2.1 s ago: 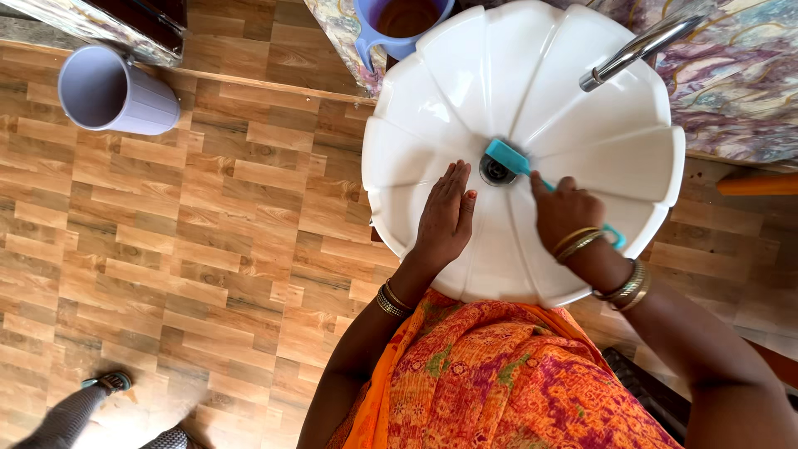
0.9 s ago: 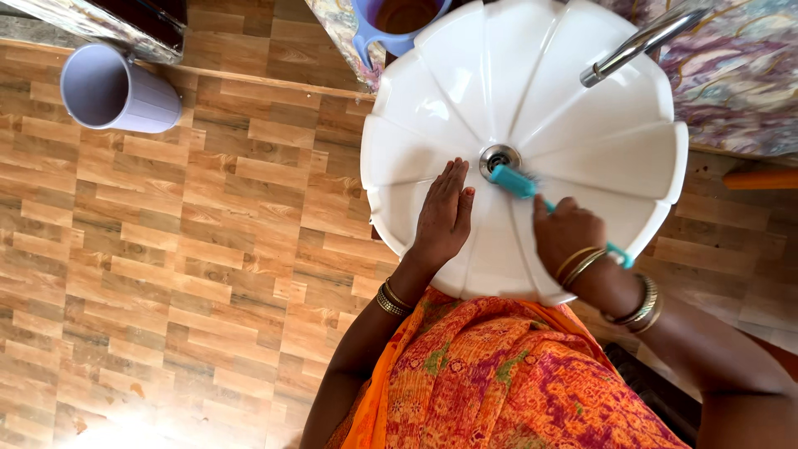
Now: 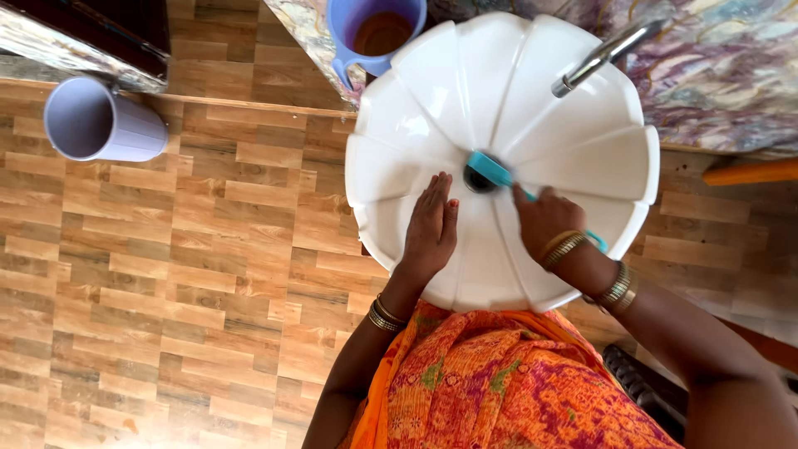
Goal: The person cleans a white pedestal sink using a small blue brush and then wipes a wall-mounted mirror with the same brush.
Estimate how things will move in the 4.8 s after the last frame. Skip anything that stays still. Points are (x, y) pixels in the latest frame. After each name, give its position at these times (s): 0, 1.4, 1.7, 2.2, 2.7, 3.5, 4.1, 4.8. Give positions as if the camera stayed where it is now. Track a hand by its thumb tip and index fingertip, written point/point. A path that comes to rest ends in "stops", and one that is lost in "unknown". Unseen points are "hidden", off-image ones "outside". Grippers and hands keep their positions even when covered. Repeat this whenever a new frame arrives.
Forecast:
small turquoise scrub brush: (514, 185) (521, 191) (518, 183) (512, 204) (510, 181) (520, 199) (497, 193) (497, 192)
right hand: (532, 216)/(519, 183) (537, 223)/(527, 192) (537, 215)/(525, 183) (528, 233)/(515, 203) (528, 214)/(515, 182) (534, 233)/(526, 200) (508, 223)/(504, 190) (512, 225)/(503, 194)

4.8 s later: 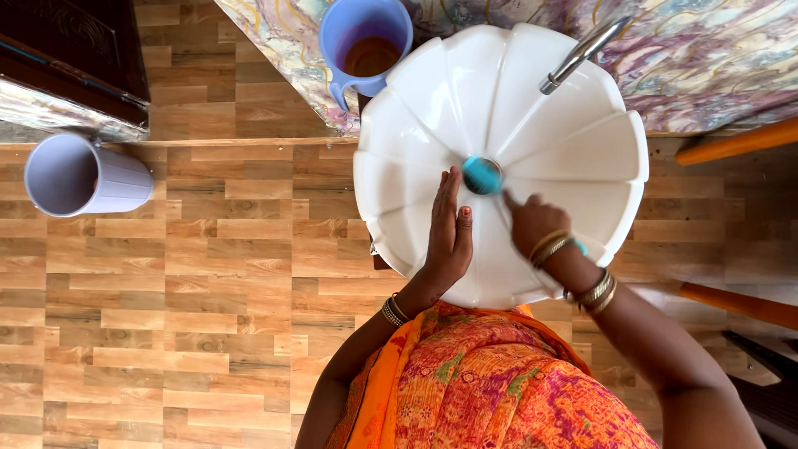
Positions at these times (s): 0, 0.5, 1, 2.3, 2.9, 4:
small turquoise scrub brush: (503, 191) (520, 194) (501, 195) (520, 202) (525, 192) (547, 184)
right hand: (522, 221)/(508, 192) (535, 225)/(526, 196) (518, 225)/(508, 196) (532, 226)/(523, 198) (550, 224)/(528, 187) (557, 228)/(558, 187)

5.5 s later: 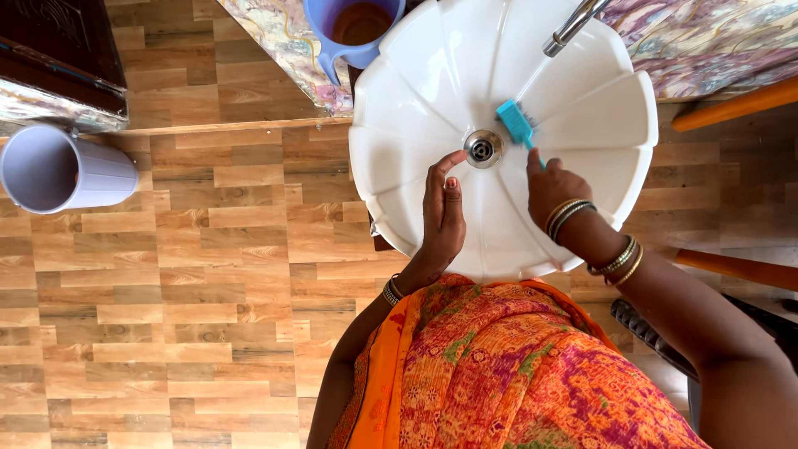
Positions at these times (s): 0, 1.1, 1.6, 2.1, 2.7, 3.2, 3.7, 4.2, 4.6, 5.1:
small turquoise scrub brush: (531, 146) (517, 164) (518, 161) (525, 147) (514, 147) (516, 127) (517, 132) (535, 125) (567, 173) (550, 172)
right hand: (540, 188)/(538, 149) (523, 202)/(522, 164) (523, 200)/(524, 163) (539, 188)/(533, 150) (531, 182)/(522, 151) (535, 164)/(525, 132) (539, 168)/(524, 133) (562, 167)/(543, 130) (593, 210)/(572, 172) (567, 205)/(555, 175)

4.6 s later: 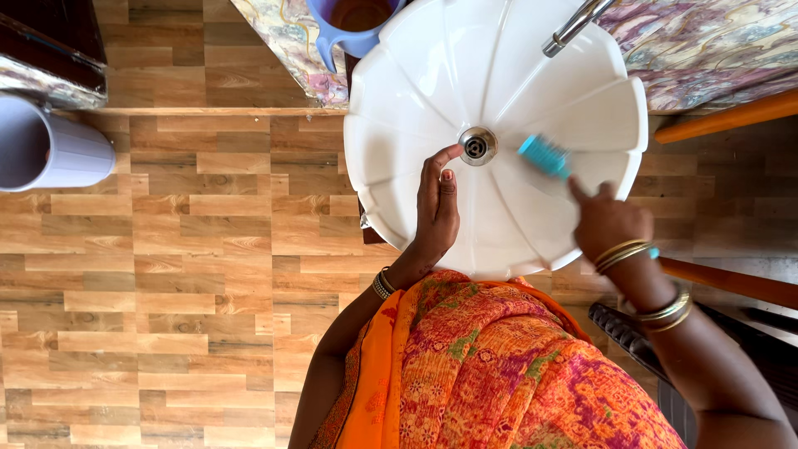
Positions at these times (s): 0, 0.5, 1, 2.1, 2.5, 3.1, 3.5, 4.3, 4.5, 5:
small turquoise scrub brush: (567, 175) (549, 173) (533, 167) (521, 127) (537, 133) (551, 123) (524, 136) (501, 168) (528, 161) (513, 172)
right hand: (590, 213)/(572, 174) (565, 207)/(554, 177) (552, 200)/(539, 171) (536, 156)/(527, 124) (558, 166)/(546, 131) (560, 171)/(552, 127) (542, 180)/(530, 140) (533, 195)/(508, 163) (558, 181)/(534, 157) (544, 204)/(521, 172)

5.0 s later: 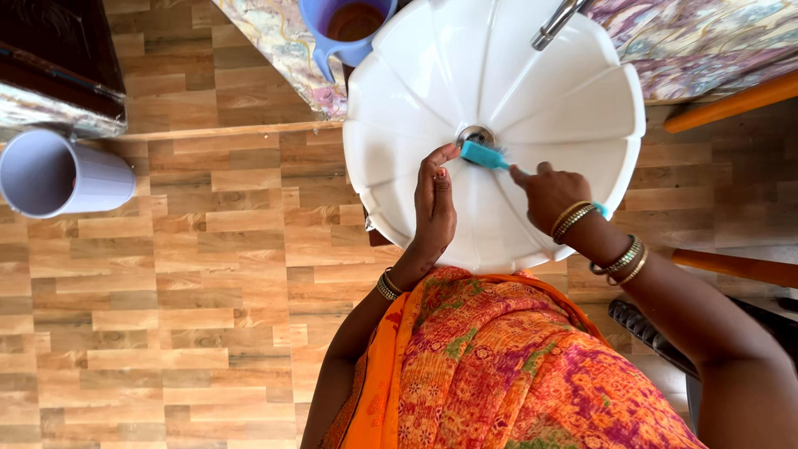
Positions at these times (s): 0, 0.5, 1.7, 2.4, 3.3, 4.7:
small turquoise scrub brush: (509, 167) (519, 169) (534, 192) (546, 196) (495, 166) (441, 156)
left hand: (441, 168)/(453, 150) (441, 168)/(454, 149) (448, 190)/(460, 169) (428, 185)/(435, 167) (432, 179)/(440, 164) (428, 190)/(424, 161)
right hand: (541, 197)/(516, 167) (549, 201)/(536, 167) (562, 213)/(538, 193) (571, 206)/(555, 191) (533, 196)/(503, 168) (454, 195)/(445, 156)

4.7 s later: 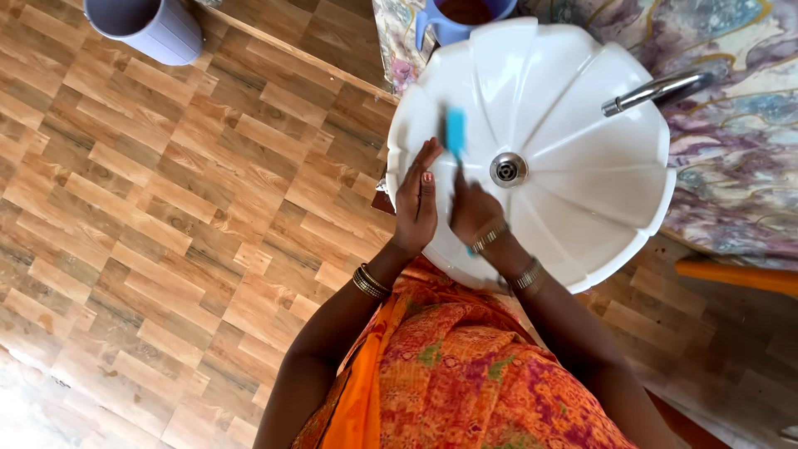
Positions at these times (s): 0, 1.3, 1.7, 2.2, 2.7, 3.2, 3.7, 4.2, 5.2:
small turquoise scrub brush: (459, 160) (509, 133) (531, 155) (545, 140) (613, 129) (628, 155) (588, 211) (573, 225) (517, 200)
left hand: (428, 173)/(439, 147) (426, 170)/(441, 149) (424, 171)/(438, 148) (429, 169)/(444, 151) (448, 165)/(460, 149) (451, 161)/(466, 150) (458, 160)/(470, 150) (459, 161)/(471, 152) (466, 174)/(474, 162)
right hand: (453, 200)/(463, 161) (518, 177)/(516, 135) (537, 199)/(537, 157) (548, 184)/(550, 144) (604, 184)/(609, 140) (613, 204)/(632, 158) (588, 246)/(592, 213) (582, 254)/(578, 224) (528, 232)/(520, 203)

